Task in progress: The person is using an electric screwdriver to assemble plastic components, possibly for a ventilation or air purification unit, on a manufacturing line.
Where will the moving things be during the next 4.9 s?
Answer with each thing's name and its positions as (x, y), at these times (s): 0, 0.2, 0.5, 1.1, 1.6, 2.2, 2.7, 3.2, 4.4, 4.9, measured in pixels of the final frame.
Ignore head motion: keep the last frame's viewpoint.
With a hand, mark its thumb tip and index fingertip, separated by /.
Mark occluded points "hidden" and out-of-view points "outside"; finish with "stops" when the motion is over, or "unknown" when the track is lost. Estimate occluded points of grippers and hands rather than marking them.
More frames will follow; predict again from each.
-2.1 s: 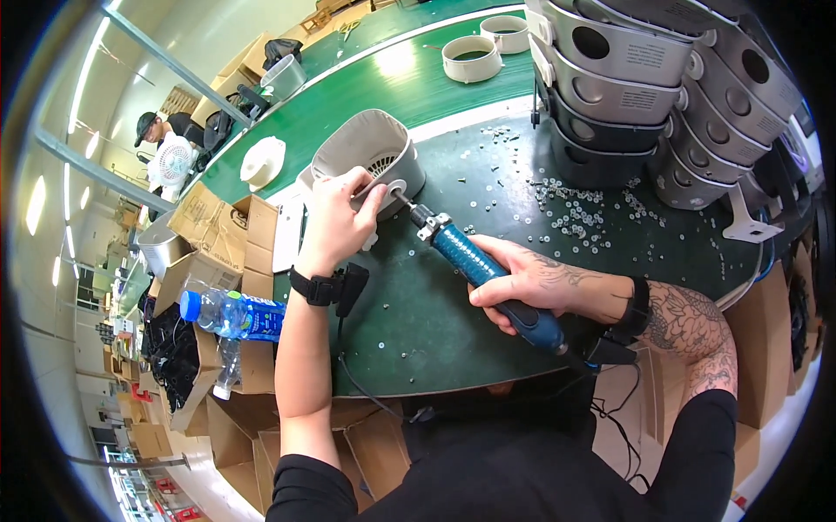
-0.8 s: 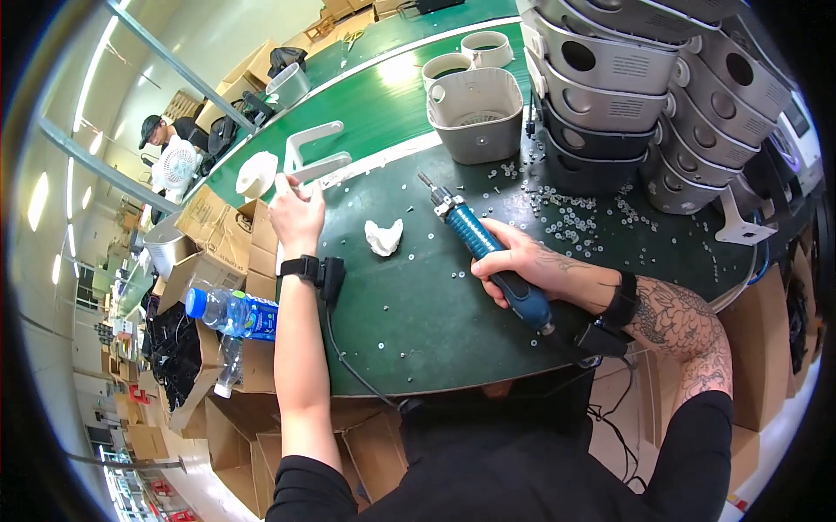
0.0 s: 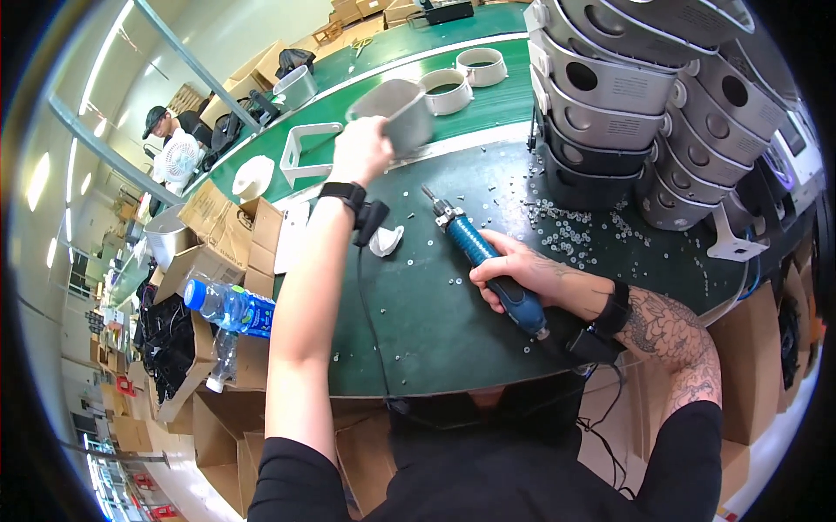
blue electric screwdriver: (486, 261) (490, 261) (492, 261) (493, 253) (493, 257) (500, 252) (498, 250) (497, 252) (466, 308) (467, 307)
gray plastic housing: (392, 116) (343, 123) (260, 165) stops
crumpled white tissue: (385, 240) (385, 240) (373, 223) (311, 191) (286, 237) stops
left hand: (384, 141)/(386, 121) (358, 164)/(345, 138) (384, 236)/(377, 228) (327, 200)/(340, 209) (407, 230)/(409, 233) (408, 210)/(409, 211) (410, 166)/(406, 168) (414, 171)/(410, 172) (433, 160)/(432, 163) (438, 161)/(436, 164)
right hand: (472, 277)/(465, 253) (476, 276)/(471, 258) (478, 276)/(468, 254) (489, 274)/(474, 245) (486, 275)/(471, 242) (489, 265)/(475, 239) (487, 270)/(475, 235) (486, 271)/(476, 238) (485, 354)/(445, 281) unknown

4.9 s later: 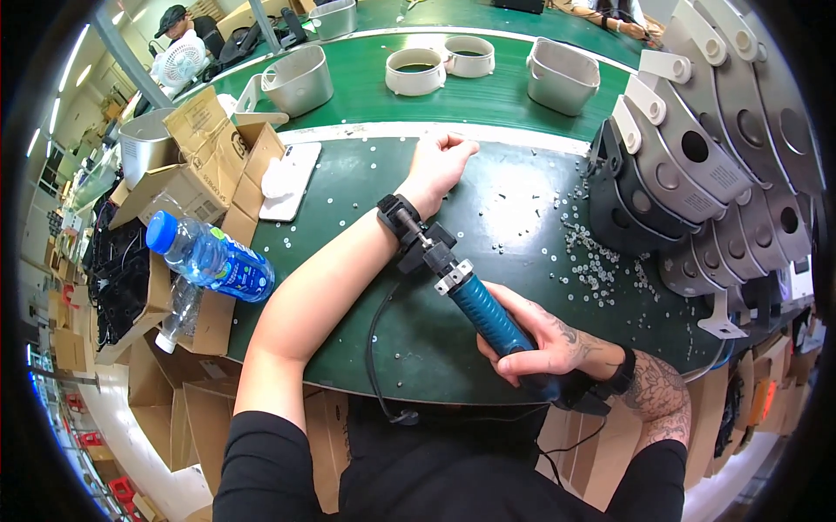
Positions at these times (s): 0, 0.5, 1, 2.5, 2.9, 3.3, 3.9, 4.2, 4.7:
blue electric screwdriver: (488, 320) (488, 319) (514, 281) (514, 278) (512, 282) (509, 284) (507, 283) (508, 285) (506, 295)
gray plastic housing with handle: (563, 76) (563, 76) (563, 76) (456, 130) (455, 137) (457, 138) (447, 135) stops
left hand: (478, 145)/(473, 147) (477, 145)/(473, 148) (461, 139)/(459, 140) (411, 170)/(376, 161) (420, 176)/(383, 170) (421, 180)/(387, 173) (418, 175)/(378, 171) (417, 180)/(381, 174) (423, 183)/(387, 180)

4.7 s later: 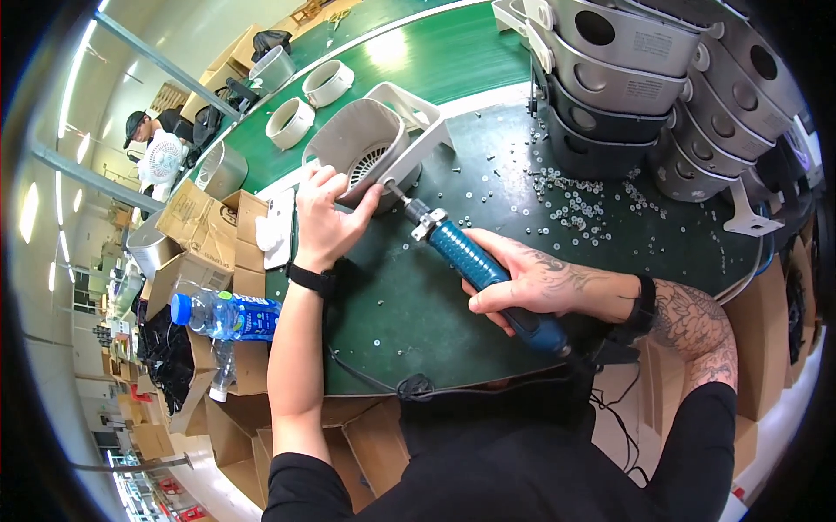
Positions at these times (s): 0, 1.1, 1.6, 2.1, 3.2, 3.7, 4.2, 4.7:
crumpled white tissue: (268, 232) (268, 232) (268, 232) (268, 232) (277, 190) (365, 132) hidden hidden
left hand: (378, 190)/(346, 201) (370, 194)/(364, 186) (377, 186)/(358, 190) (379, 185)/(361, 194) (280, 194)/(277, 186) (362, 144)/(368, 125) (383, 167)/(380, 161) (383, 166)/(379, 159)

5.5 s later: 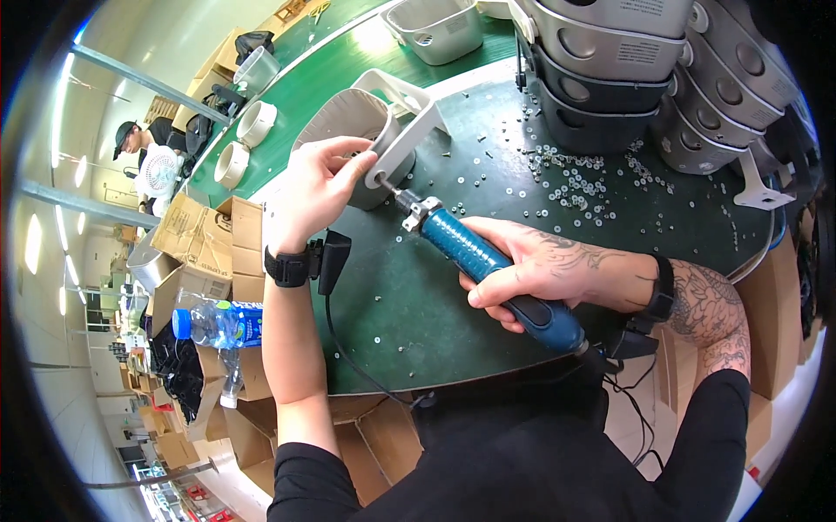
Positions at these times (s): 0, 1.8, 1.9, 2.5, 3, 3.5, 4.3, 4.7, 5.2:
blue electric screwdriver: (481, 261) (489, 271) (488, 270) (487, 253) (488, 257) (491, 237) (490, 243) stops
crumpled white tissue: hidden hidden hidden (302, 147) (324, 159) hidden hidden hidden hidden
gray plastic housing with handle: (363, 137) (358, 141) (357, 141) (343, 145) (346, 144) (340, 157) (347, 164) (336, 152) (347, 151)
left hand: (371, 160)/(369, 149) (367, 154)/(362, 144) (367, 152)/(361, 142) (314, 142)/(302, 150) (327, 155)/(327, 150) (362, 171)/(353, 181) (355, 195)/(358, 186) (352, 157)/(353, 155) (370, 158)/(371, 155)
right hand: (473, 306)/(446, 259) (489, 315)/(468, 275) (489, 315)/(468, 274) (490, 299)/(464, 255) (494, 309)/(455, 254) (497, 293)/(455, 229) (498, 296)/(456, 236) stops

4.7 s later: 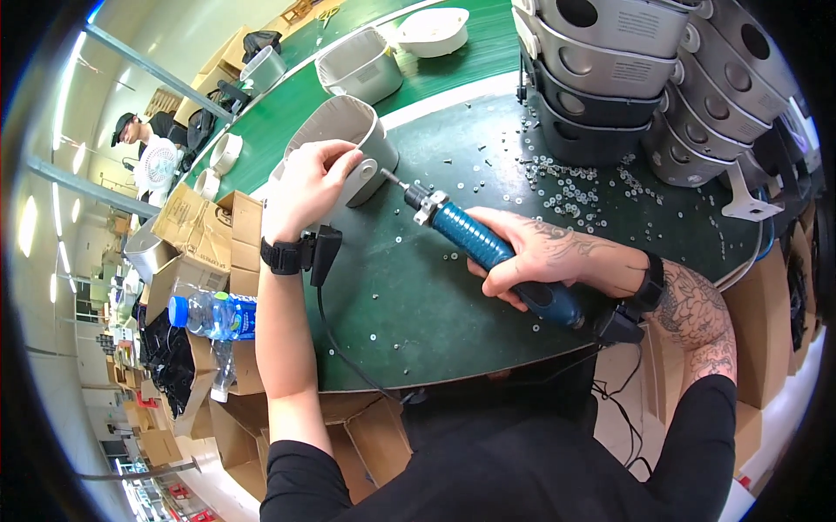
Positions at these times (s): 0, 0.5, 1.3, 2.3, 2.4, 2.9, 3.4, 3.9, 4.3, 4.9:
gray plastic housing with handle: (342, 151) (353, 151) (357, 152) (330, 178) (332, 172) (329, 169) (269, 96) hidden hidden hidden
left hand: (358, 157)/(359, 156) (376, 159)/(376, 156) (377, 160)/(378, 156) (300, 216)/(309, 210) (289, 206)/(299, 197) (290, 193)/(296, 198) (203, 137)/(214, 148) unknown
right hand: (490, 294)/(458, 243) (494, 298)/(453, 242) (486, 296)/(462, 252) (475, 274)/(462, 241) (475, 268)/(458, 232) (474, 269)/(459, 233) (460, 268)/(452, 235) (461, 267)/(461, 236) (470, 269)/(467, 237) (473, 269)/(462, 232)

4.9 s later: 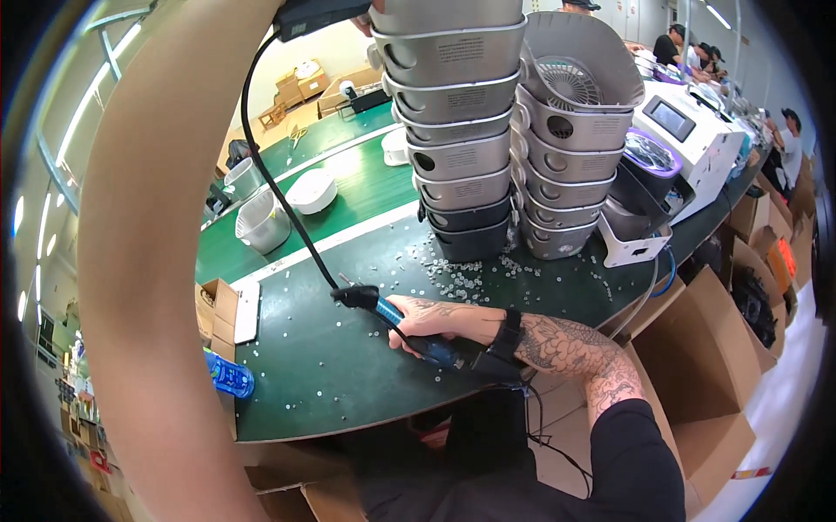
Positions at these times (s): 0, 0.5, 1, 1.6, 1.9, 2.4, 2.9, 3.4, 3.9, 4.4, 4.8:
blue electric screwdriver: (402, 324) (397, 322) (395, 324) (402, 320) (400, 326) (400, 331) (407, 333) (407, 333) (397, 316) (401, 307) (398, 305)
gray plastic housing with handle: (447, 13) (441, 3) hidden hidden hidden hidden (474, 4) (463, 6) (452, 9) (452, 9) hidden
gray plastic housing with handle: (263, 221) (263, 221) (263, 221) (263, 221) (263, 221) (263, 221) (263, 221) (263, 221) (217, 245) (215, 215) (305, 246)
left hand: (339, 25)/(352, 15) (353, 7)/(356, 4) (321, 29)/(319, 30) (371, 125)/(330, 58) (430, 28)/outside (454, 51)/outside (475, 54)/(446, 11) outside (232, 226)/(229, 228) (236, 213)/(231, 213) (310, 278)/(299, 273)
right hand: (393, 345)/(386, 320) (393, 348)/(388, 324) (392, 350)/(383, 326) (403, 347)/(392, 325) (396, 350)/(386, 324) (404, 345)/(400, 314) (436, 241)/(430, 227) (423, 293)/(423, 267) (401, 328)/(397, 318) (411, 326)/(393, 309) (409, 319)/(385, 300)

